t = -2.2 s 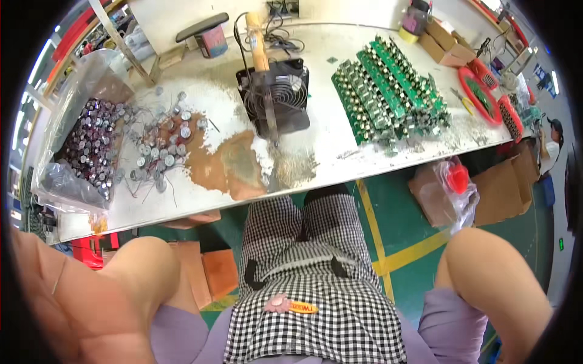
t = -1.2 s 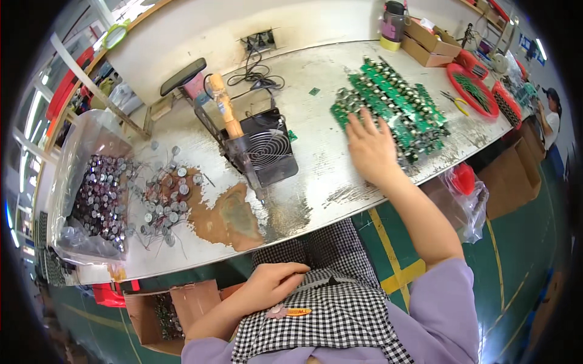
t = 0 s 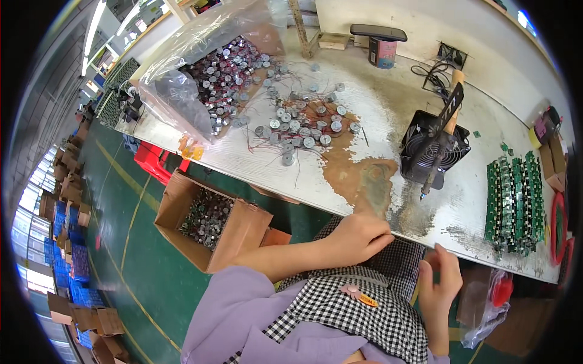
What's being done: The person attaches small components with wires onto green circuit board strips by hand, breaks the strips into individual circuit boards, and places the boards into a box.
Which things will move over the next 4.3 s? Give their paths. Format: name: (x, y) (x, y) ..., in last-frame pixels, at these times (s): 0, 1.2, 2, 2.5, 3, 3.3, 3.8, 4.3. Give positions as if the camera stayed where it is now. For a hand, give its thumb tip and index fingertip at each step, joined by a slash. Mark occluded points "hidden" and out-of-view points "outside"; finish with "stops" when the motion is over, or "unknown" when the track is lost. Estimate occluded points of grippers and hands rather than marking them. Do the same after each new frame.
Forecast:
green circuit board strip: (491, 200) (504, 204) (449, 217) (445, 215) (462, 196) (472, 190) (469, 195) (465, 192)
thin solder wire: (412, 239) (509, 250) (434, 267) hidden hidden hidden hidden (428, 225)
small round motor with wires: (354, 127) (354, 127) (354, 127) (354, 127) (354, 127) (383, 122) (368, 153) (371, 239)
left hand: (391, 241)/(385, 239) (299, 121)/(294, 103) (425, 245)/(419, 252) (417, 245)/(415, 245) (373, 124)/(373, 122) (368, 123)/(366, 120) (366, 169)/(369, 157) (394, 214)/(395, 214)
right hand: (428, 258)/(436, 244) (495, 243)/(498, 239) (424, 261)/(431, 256) (430, 255)/(430, 257) (449, 230)/(447, 233) (445, 227)/(446, 233) (427, 229)/(431, 228) (426, 229)/(431, 230)

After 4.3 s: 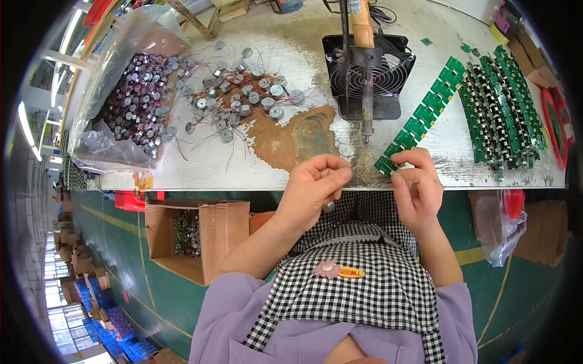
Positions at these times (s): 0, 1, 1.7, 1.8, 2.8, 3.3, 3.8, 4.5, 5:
green circuit board strip: (425, 116) (417, 108) (418, 109) (419, 109) (409, 104) (419, 129) (406, 133) (406, 131) (403, 124)
thin solder wire: (394, 169) (391, 164) (390, 160) (390, 160) (384, 160) (394, 169) hidden hidden (381, 166)
small round motor with wires: (329, 207) (342, 196) (339, 196) (339, 196) hidden hidden (316, 123) stops
left hand: (348, 169)/(350, 168) (357, 155)/(356, 155) (358, 154)/(356, 153) (358, 154)/(357, 153) (359, 149)/(355, 150) (367, 169)/(367, 165) (277, 78)/(272, 69) (234, 40)/(232, 43) (345, 164)/(344, 163)
right hand: (394, 174)/(400, 175) (391, 168)/(401, 172) (389, 168)/(399, 172) (390, 168)/(399, 172) (385, 165)/(393, 168) (395, 168)/(400, 168) (405, 153)/(404, 159) (401, 158)/(402, 164) (384, 167)/(393, 168)

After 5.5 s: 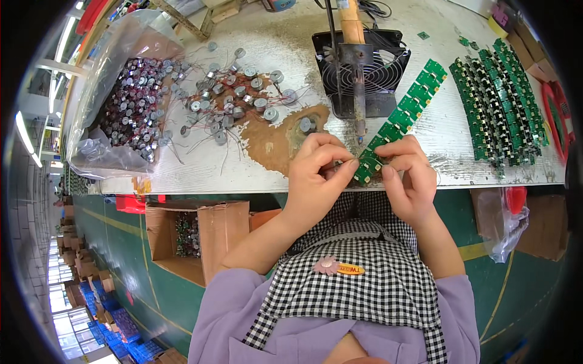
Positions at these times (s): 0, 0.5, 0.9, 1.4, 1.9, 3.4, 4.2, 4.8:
green circuit board strip: (404, 118) (399, 106) (398, 116) (394, 107) (401, 124) (392, 127) (389, 120) (392, 112)
thin solder wire: (381, 163) (378, 149) (377, 163) (374, 149) hidden hidden (376, 160) (373, 157)
left hand: (352, 164)/(349, 159) (354, 149)/(350, 148) (353, 158)/(348, 158) (356, 149)/(349, 150) (357, 163)/(350, 163) (205, 51)/(209, 49) (351, 159)/(346, 158) (353, 155)/(349, 155)
right hand: (384, 166)/(392, 166) (382, 155)/(391, 156) (380, 166)/(389, 167) (378, 156)/(387, 156) (383, 163)/(390, 162) (393, 152)/(397, 157) (379, 164)/(387, 162) (377, 161)/(387, 160)

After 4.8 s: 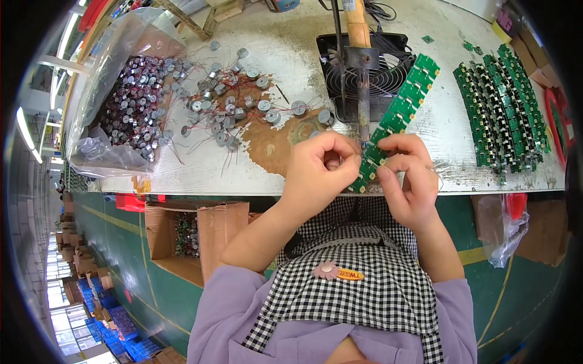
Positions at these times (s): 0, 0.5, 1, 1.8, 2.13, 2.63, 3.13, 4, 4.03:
green circuit board strip: (397, 118) (391, 132) (395, 138) (390, 148) (388, 149) (388, 146) (383, 144) (385, 138) (384, 138)
small round motor with wires: (332, 165) (332, 167) (334, 169) (316, 143) stops
left hand: (357, 162)/(352, 161) (356, 162)/(351, 162) (360, 167)/(353, 168) (257, 82)/(254, 77) (224, 46)/(242, 49) (268, 123)/(272, 118) (278, 123)/(285, 116) (352, 168)/(348, 165) (354, 167)/(350, 165)
right hand: (381, 168)/(390, 168) (378, 171)/(385, 171) (380, 172)/(389, 170) (396, 157)/(399, 162) (394, 156)/(398, 161) (390, 162)/(398, 165) (385, 165)/(391, 163) (381, 171)/(387, 170) (381, 171)/(387, 170)

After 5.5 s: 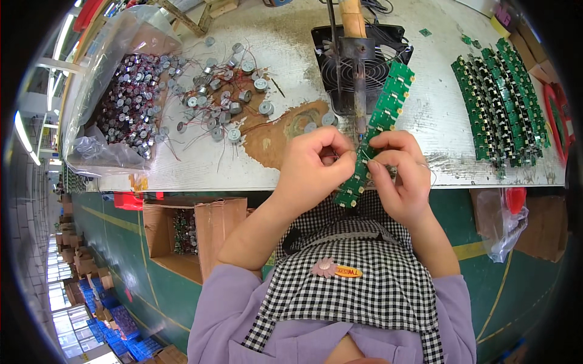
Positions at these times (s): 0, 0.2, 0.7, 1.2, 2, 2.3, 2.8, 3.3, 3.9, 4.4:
green circuit board strip: (377, 132) (379, 142) (373, 152) (375, 148) (375, 144) (373, 141) (372, 150) (368, 143) (373, 165) (370, 163)
thin solder wire: (366, 157) hidden hidden hidden (376, 162) (368, 154) (377, 165) (365, 151) hidden hidden
small round motor with wires: (328, 160) (336, 163) (322, 145) (322, 145) hidden hidden hidden hidden hidden hidden
small round motor with wires: hidden hidden hidden hidden (327, 168) (329, 164) (329, 169) (328, 160) (326, 156) (324, 152)
left hand: (353, 157)/(345, 160) (356, 166)/(349, 166) (284, 117)/(280, 110) (286, 138)/(287, 136) (352, 159)/(348, 158) (354, 152)/(349, 152) (353, 159)/(348, 159) (352, 146)/(345, 146) (356, 165)/(353, 159) (241, 68)/(240, 71)
right hand: (371, 162)/(378, 161) (379, 164)/(386, 162) (392, 147)/(392, 151) (389, 161)/(392, 160) (378, 165)/(387, 165) (375, 161)/(382, 157) (378, 167)/(386, 166) (369, 158)/(376, 154) (396, 150)/(398, 151) (395, 143)/(394, 149)

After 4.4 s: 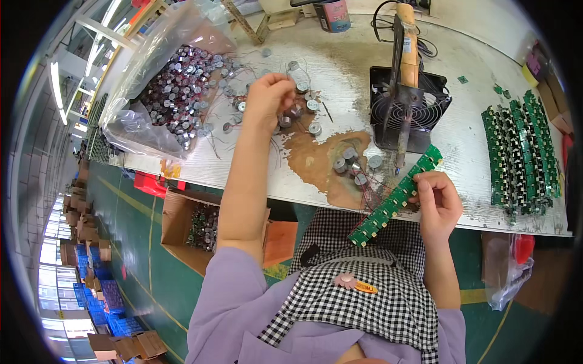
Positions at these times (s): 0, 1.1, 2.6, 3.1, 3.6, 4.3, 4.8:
green circuit board strip: (399, 196) (396, 194) (395, 195) (394, 195) (387, 208) stops
small round motor with wires: hidden hidden hidden hidden hidden (326, 159) (344, 174)
left hand: (296, 87)/(295, 89) (366, 190)/(363, 187) (385, 185)/(379, 188) (385, 191)/(380, 190) (317, 91)/(304, 90) (323, 130)/(331, 128) (365, 192)/(366, 193)
right hand: (423, 181)/(422, 186) (407, 197)/(411, 199) (404, 193)/(409, 195) (403, 194)/(407, 193) (420, 182)/(419, 185) (416, 189)/(417, 190) (407, 199)/(412, 199)

